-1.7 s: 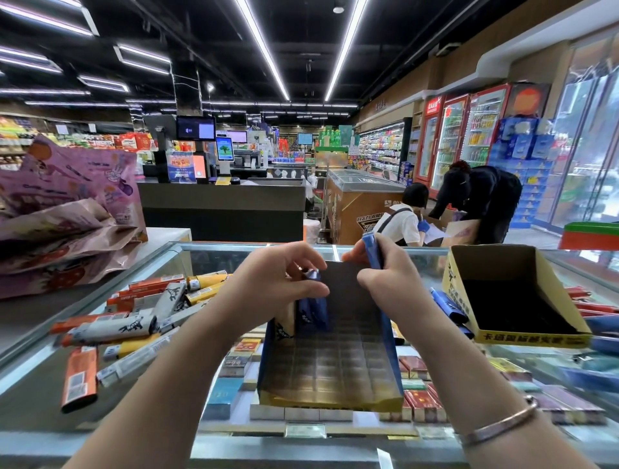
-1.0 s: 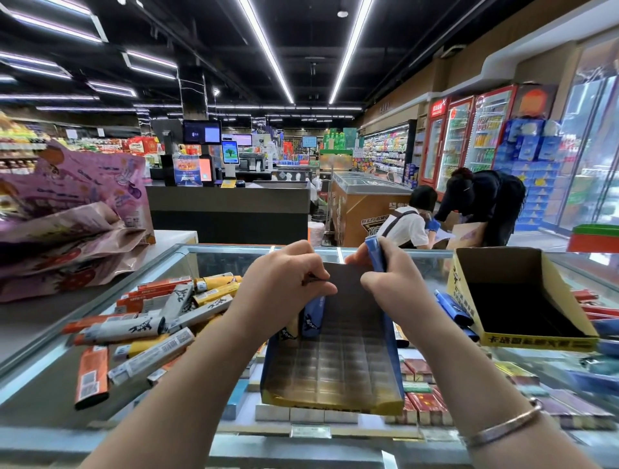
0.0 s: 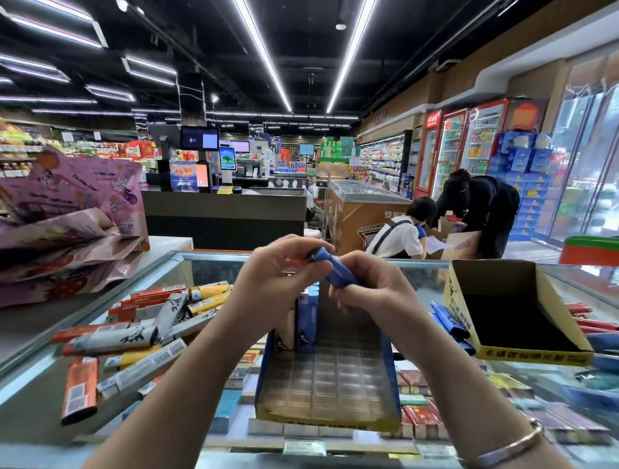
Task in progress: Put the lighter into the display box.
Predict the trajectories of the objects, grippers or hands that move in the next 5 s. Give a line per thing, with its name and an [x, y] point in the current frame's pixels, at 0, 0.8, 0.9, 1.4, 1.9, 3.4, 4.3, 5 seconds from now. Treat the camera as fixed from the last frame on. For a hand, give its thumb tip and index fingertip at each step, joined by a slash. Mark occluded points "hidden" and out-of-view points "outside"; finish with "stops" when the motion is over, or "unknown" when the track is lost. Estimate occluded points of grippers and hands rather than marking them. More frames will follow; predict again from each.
blue and yellow display box with slotted tray: [329, 358] [339, 352] [340, 352] [339, 352] [341, 351] [329, 341] [331, 342] [347, 348]
blue lighter: [334, 268] [317, 324] [318, 324] [315, 330] [309, 327] stops
left hand: [335, 268]/[338, 250] [332, 301]/[335, 286] [332, 299]/[334, 283] [324, 310]/[329, 292] [331, 312]/[328, 269] [317, 299]/[310, 266] [320, 301]/[318, 270] [343, 305]/[338, 268]
right hand: [332, 297]/[325, 281] [385, 298]/[357, 274] [384, 297]/[357, 274] [384, 296]/[358, 272] [401, 256]/[392, 255] [377, 291]/[388, 285] [373, 333]/[381, 299] [385, 269]/[376, 251]

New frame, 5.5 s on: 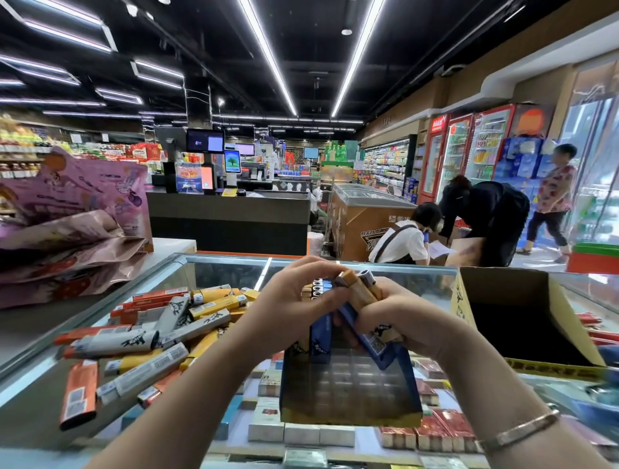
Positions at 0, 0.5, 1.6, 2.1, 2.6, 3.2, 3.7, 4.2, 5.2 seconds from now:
blue and yellow display box with slotted tray: [348, 366] [348, 366] [348, 366] [348, 366] [348, 366] [357, 362] [356, 359] stops
blue lighter: [350, 311] [344, 305] [325, 333] [324, 339] [330, 342] stops
blue lighter: [372, 343] [370, 340] [384, 321] [381, 323] [376, 417] hidden hidden hidden hidden
tan lighter: [363, 299] [362, 295] [380, 283] [381, 285] [370, 283] [354, 283] [338, 291] [338, 339] [306, 337]
tan lighter: [379, 303] [379, 296] [397, 286] [396, 284] [383, 278] [370, 283] [359, 287] [379, 276] [370, 280]
left hand: [349, 292]/[359, 274] [347, 305]/[352, 290] [335, 321]/[330, 306] [333, 325]/[337, 312] [367, 316]/[359, 279] [338, 282]/[334, 264] [343, 279]/[335, 277] [353, 319]/[348, 308] [322, 316]/[319, 311]
right hand: [356, 334]/[341, 319] [354, 326]/[334, 295] [356, 302]/[349, 281] [360, 305]/[348, 279] [349, 304]/[348, 275] [326, 300]/[335, 284] [316, 308]/[335, 302] [348, 263]/[356, 286] [337, 293]/[349, 288]

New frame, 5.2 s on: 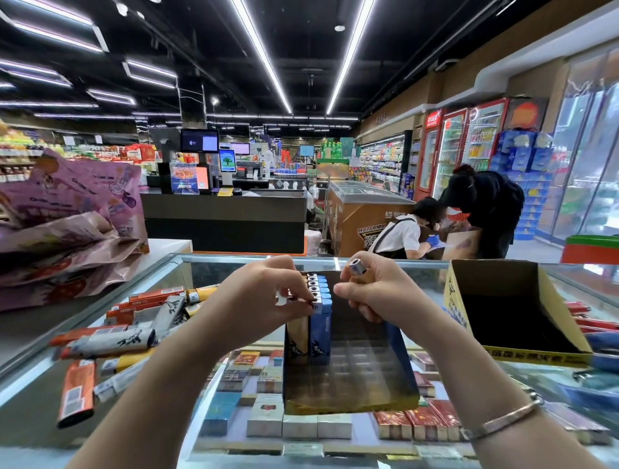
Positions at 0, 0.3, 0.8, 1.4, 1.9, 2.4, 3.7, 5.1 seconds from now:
blue and yellow display box with slotted tray: [349, 348] [349, 348] [348, 351] [352, 345] [358, 341] [358, 338] [347, 335] [346, 340]
tan lighter: [360, 273] [360, 275] [329, 276] [301, 305] [309, 326] [301, 334] stops
blue lighter: hidden hidden hidden hidden hidden [449, 325] [441, 341] [320, 324]
blue lighter: hidden hidden hidden hidden hidden [457, 351] [456, 362] [369, 278]
left hand: [315, 310]/[312, 305] [333, 305]/[318, 293] [331, 279]/[329, 270] [303, 282]/[313, 270] [322, 314]/[320, 306] [335, 336]/[343, 276] [326, 331]/[327, 283] [330, 308]/[344, 281]
right hand: [330, 287]/[342, 282] [348, 302]/[338, 270] [308, 295]/[319, 294] [315, 315]/[309, 275] [324, 310]/[318, 271] [405, 245]/[402, 251] [421, 346]/[422, 322] [342, 248]/[344, 265]

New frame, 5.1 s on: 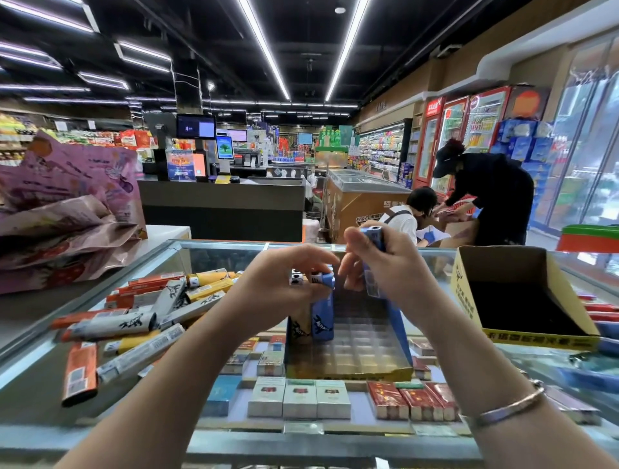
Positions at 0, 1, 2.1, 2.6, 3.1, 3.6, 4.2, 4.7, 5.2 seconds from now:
blue and yellow display box with slotted tray: [347, 324] [347, 324] [347, 324] [347, 324] [349, 321] [296, 329] [278, 324] [276, 324] [303, 316]
blue lighter: [373, 261] [361, 275] [322, 311] [322, 321] [328, 308] stops
left hand: [331, 292]/[347, 265] [342, 274]/[342, 244] [330, 290]/[340, 277] [329, 298]/[330, 292] [344, 304]/[335, 245] [303, 276]/[299, 246] [269, 274]/[268, 255] [263, 270]/[262, 255] [274, 242]/[280, 247]
right hand: [344, 232]/[346, 249] [334, 276]/[337, 264] [335, 291]/[332, 280] [338, 289]/[335, 281] [363, 262]/[359, 246] [368, 258]/[349, 258] [300, 281]/[311, 266] [310, 290]/[308, 290] [344, 297]/[354, 297]

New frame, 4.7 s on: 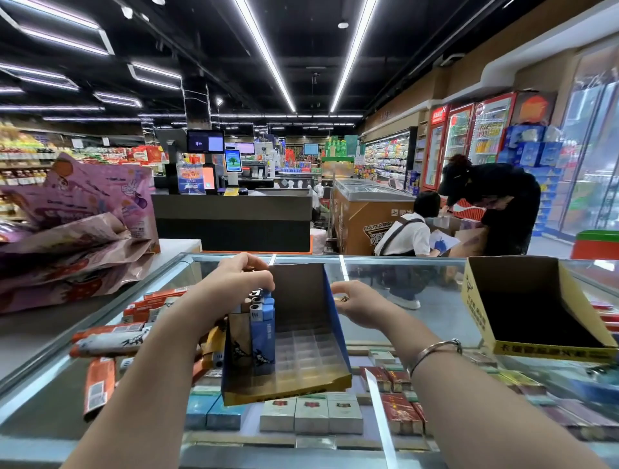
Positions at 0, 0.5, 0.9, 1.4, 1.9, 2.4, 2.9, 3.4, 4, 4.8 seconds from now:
blue and yellow display box with slotted tray: [287, 337] [314, 328] [340, 324] [360, 326] stops
tan lighter: hidden [365, 302] [369, 283] [377, 245] [341, 261] [304, 307] [315, 325] [317, 331] [317, 331] hidden
tan lighter: hidden hidden hidden [427, 308] [413, 323] [421, 320] [418, 316] [368, 289] [328, 298] [315, 326]
left hand: [274, 283]/[273, 268] [284, 255]/[290, 260] [299, 248]/[303, 247] [323, 246]/[323, 233] [329, 267]/[331, 245] [307, 273]/[321, 270] [329, 304]/[338, 294] [329, 278]/[329, 278] [341, 297]/[346, 268] [332, 316]/[324, 295]
right hand: [320, 302]/[318, 301] [354, 308]/[364, 308] [385, 312]/[380, 291] [368, 261]/[363, 242] [340, 273]/[342, 266] [356, 260]/[355, 272] [360, 248]/[358, 270] [381, 286]/[367, 255] [349, 268]/[352, 256] [363, 280]/[357, 265]

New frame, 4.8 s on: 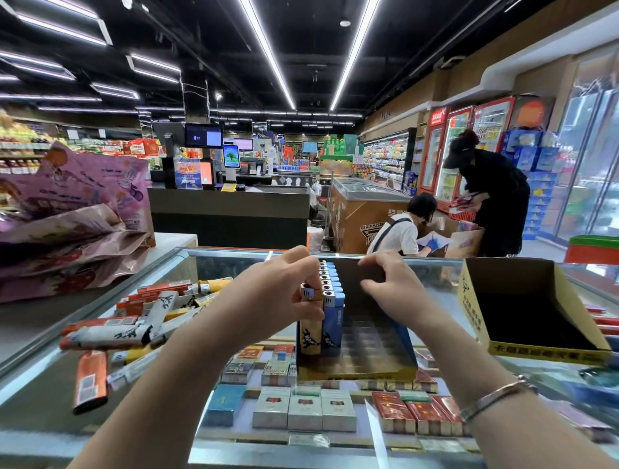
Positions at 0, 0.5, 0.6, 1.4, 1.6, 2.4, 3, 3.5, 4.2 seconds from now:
blue and yellow display box with slotted tray: [354, 324] [353, 324] [353, 324] [341, 329] stops
tan lighter: [310, 323] [309, 330] [309, 330] [291, 329] stops
yellow lighter: hidden hidden hidden hidden hidden [241, 310] [279, 238] [352, 212] [342, 299]
grey lighter: hidden hidden hidden hidden hidden [239, 300] [262, 231] [307, 235] [300, 250]
left hand: [329, 313]/[321, 292] [323, 317]/[315, 307] [324, 316]/[318, 306] [232, 313]/[214, 285] [242, 339]/[213, 299] [250, 317]/[240, 316] [284, 224]/[288, 216] [323, 203]/[335, 209] [298, 227]/[289, 233]
right hand: [359, 279]/[354, 263] [361, 277]/[354, 265] [360, 278]/[355, 266] [358, 280]/[358, 264] [357, 281]/[357, 266] [356, 281]/[355, 269] [357, 248]/[350, 245] [368, 229]/[368, 218] [339, 281]/[337, 270]

